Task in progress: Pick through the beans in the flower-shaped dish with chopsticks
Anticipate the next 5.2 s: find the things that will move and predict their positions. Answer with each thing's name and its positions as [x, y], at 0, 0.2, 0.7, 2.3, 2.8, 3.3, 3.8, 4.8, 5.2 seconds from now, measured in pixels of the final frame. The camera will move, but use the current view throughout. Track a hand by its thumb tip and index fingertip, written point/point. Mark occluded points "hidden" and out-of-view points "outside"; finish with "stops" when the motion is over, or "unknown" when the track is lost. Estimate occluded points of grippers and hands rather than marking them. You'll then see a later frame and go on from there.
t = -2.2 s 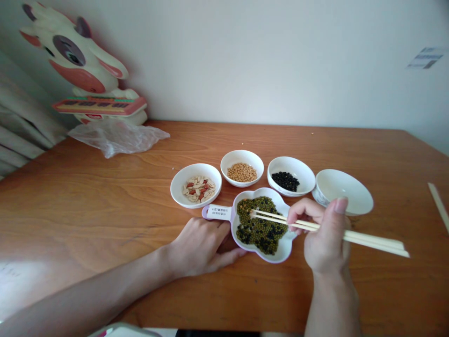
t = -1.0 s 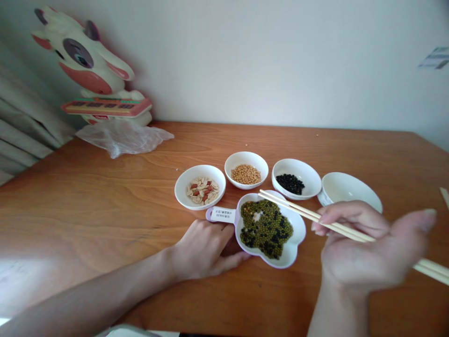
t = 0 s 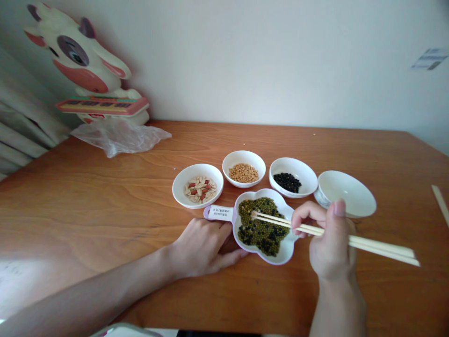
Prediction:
pair of wooden chopsticks: [335, 237] [335, 236] [340, 240] [357, 229] [327, 231] [314, 227] stops
right hand: [341, 204]/[294, 232] [340, 203]/[294, 232] [350, 209]/[297, 235] [425, 212]/[320, 212] [346, 202]/[290, 228] [329, 200]/[281, 224] stops

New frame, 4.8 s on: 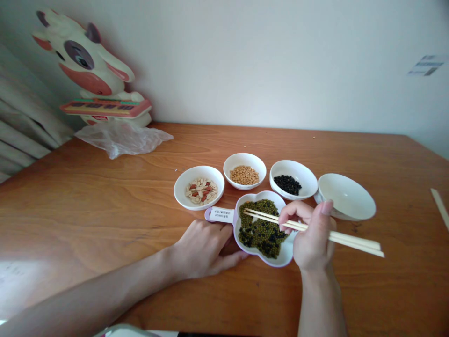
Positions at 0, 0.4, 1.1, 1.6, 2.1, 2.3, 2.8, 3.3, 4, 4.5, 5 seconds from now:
pair of wooden chopsticks: [314, 231] [314, 231] [326, 236] [312, 232] [314, 234] [317, 234] [323, 238] [343, 236] [313, 214] [297, 202] [303, 204]
right hand: [329, 204]/[280, 227] [326, 203]/[279, 227] [344, 209]/[286, 228] [323, 203]/[279, 228] [323, 204]/[280, 230] [327, 203]/[281, 230] [336, 210]/[285, 232] [329, 203]/[299, 220] unknown

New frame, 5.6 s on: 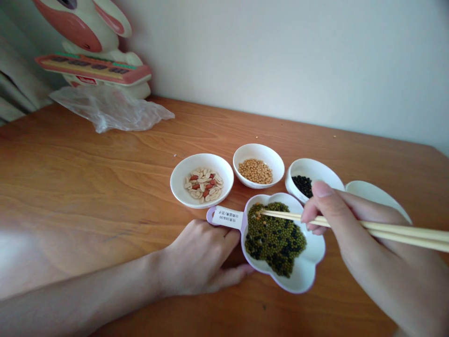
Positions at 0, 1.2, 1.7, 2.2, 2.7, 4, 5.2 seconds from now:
right hand: [313, 194]/[311, 219] [316, 190]/[318, 222] [318, 187]/[318, 222] [312, 191]/[317, 229] [326, 186]/[321, 220] [326, 185]/[323, 217] [314, 192]/[321, 224]

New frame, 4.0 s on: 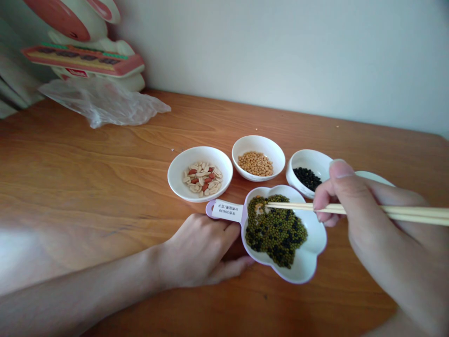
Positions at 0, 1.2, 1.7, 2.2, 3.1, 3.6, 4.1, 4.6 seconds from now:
pair of wooden chopsticks: [358, 211] [361, 214] [364, 212] [364, 212] [367, 213] [368, 212] [370, 212] [363, 217]
right hand: [329, 173]/[325, 207] [317, 181]/[322, 214] [315, 177]/[315, 210] [312, 179]/[314, 212] [310, 179]/[310, 212] [312, 180]/[313, 211] [304, 181]/[303, 210] [310, 186]/[314, 219]

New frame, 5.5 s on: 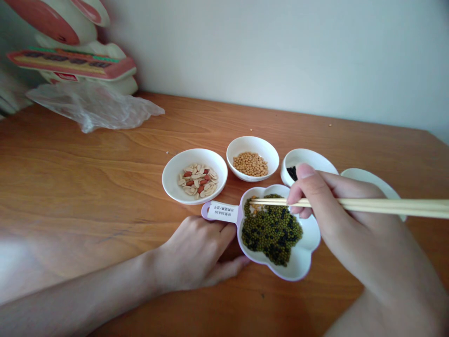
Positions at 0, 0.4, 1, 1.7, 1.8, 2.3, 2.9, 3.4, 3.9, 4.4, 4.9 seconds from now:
pair of wooden chopsticks: [350, 204] [350, 206] [351, 207] [353, 206] [353, 206] [352, 209] [361, 210] [368, 210] stops
right hand: [294, 178]/[298, 207] [290, 180]/[295, 207] [293, 179]/[296, 211] [302, 172]/[304, 205] [300, 173]/[303, 205] [307, 178]/[307, 208] [307, 174]/[303, 213] [319, 170]/[306, 210] [313, 171]/[302, 213] [313, 167]/[301, 209] [318, 170]/[304, 212]

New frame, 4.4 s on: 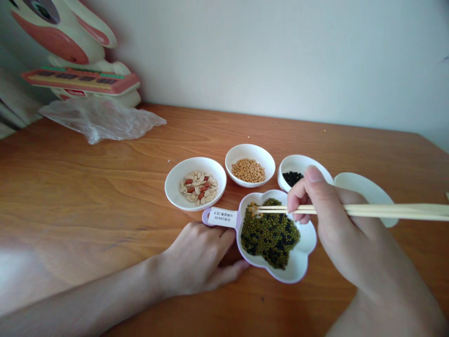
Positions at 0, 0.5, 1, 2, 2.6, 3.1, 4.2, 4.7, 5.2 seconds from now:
pair of wooden chopsticks: [353, 211] [353, 213] [353, 210] [364, 213] [338, 208] [349, 209] stops
right hand: [304, 176]/[296, 214] [308, 179]/[300, 217] [310, 176]/[301, 215] [358, 163]/[314, 217] [308, 171]/[295, 214] [315, 171]/[300, 214] [310, 176]/[303, 217] stops

